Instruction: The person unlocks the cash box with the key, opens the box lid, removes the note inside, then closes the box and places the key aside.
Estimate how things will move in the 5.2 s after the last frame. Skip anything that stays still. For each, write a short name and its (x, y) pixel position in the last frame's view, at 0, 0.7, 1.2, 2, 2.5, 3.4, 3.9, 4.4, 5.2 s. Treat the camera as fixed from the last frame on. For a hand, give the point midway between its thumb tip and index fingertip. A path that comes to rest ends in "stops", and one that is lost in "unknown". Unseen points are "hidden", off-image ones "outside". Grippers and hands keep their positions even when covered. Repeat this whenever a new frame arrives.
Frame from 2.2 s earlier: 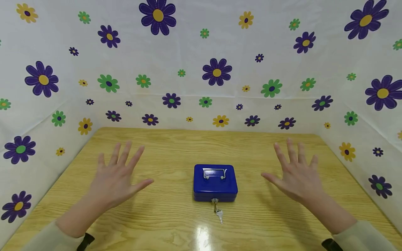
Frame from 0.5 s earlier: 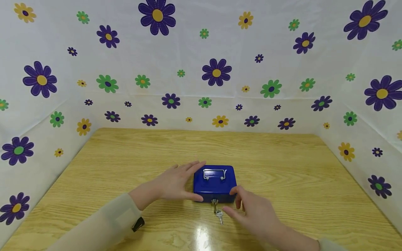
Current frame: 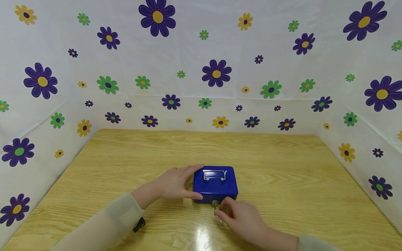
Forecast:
blue metal cash box: (215, 184) (215, 184) (215, 184) (215, 184) (215, 184) (215, 184) (215, 183) (216, 181) (215, 176)
right hand: (218, 209) (215, 208) (214, 209) (215, 209) (233, 197) (224, 180) (223, 175) (225, 162) (228, 148)

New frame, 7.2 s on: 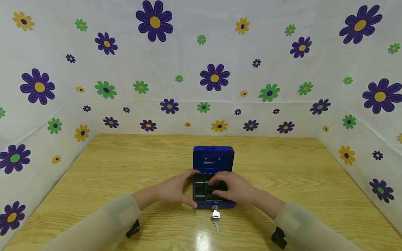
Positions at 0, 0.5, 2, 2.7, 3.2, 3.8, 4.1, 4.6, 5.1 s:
black plastic coin tray: (212, 188) (214, 188) (219, 183) (254, 180) (266, 166) (260, 154) (256, 151) stops
right hand: (212, 187) (212, 191) (220, 185) (252, 183) (265, 168) (258, 155) (254, 152) stops

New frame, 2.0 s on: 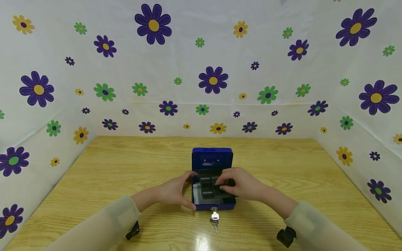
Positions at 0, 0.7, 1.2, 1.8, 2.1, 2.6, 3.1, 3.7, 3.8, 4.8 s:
black plastic coin tray: (217, 184) (252, 181) (265, 167) (258, 155) (255, 152) stops
right hand: (219, 186) (250, 184) (264, 169) (257, 156) (253, 153) (251, 154) (251, 153) (253, 159) (251, 161) (210, 185)

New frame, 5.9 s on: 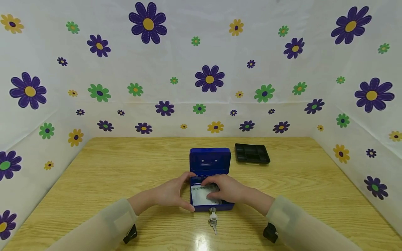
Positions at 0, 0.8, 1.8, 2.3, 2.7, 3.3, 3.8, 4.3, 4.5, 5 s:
pale green folded banknote: (205, 195) (205, 194) (205, 194) (206, 191) (208, 185) (235, 178) (257, 174) (256, 178) stops
right hand: (205, 190) (205, 188) (205, 183) (205, 179) (209, 173) (235, 165) (256, 162) (254, 167) (253, 169) (251, 171)

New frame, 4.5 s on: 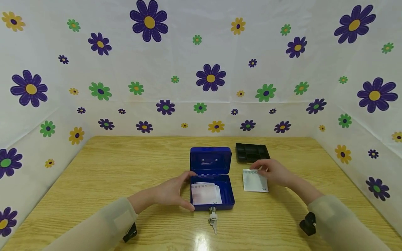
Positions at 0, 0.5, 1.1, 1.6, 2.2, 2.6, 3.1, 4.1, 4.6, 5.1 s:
pink folded banknote: (205, 194) (205, 194) (205, 194) (205, 194) (205, 194) (205, 194) (205, 194) (206, 193) (207, 192) (212, 183)
right hand: (253, 169) (252, 170) (254, 166) (237, 173) (206, 186) (204, 189) (204, 189) (205, 184) (206, 180) (212, 170)

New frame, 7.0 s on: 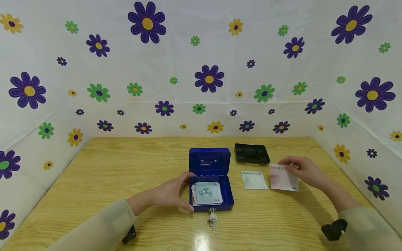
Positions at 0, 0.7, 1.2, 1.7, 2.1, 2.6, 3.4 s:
right hand: (280, 164) (277, 168) (276, 170) (275, 168) (267, 164) (234, 178) (209, 186)

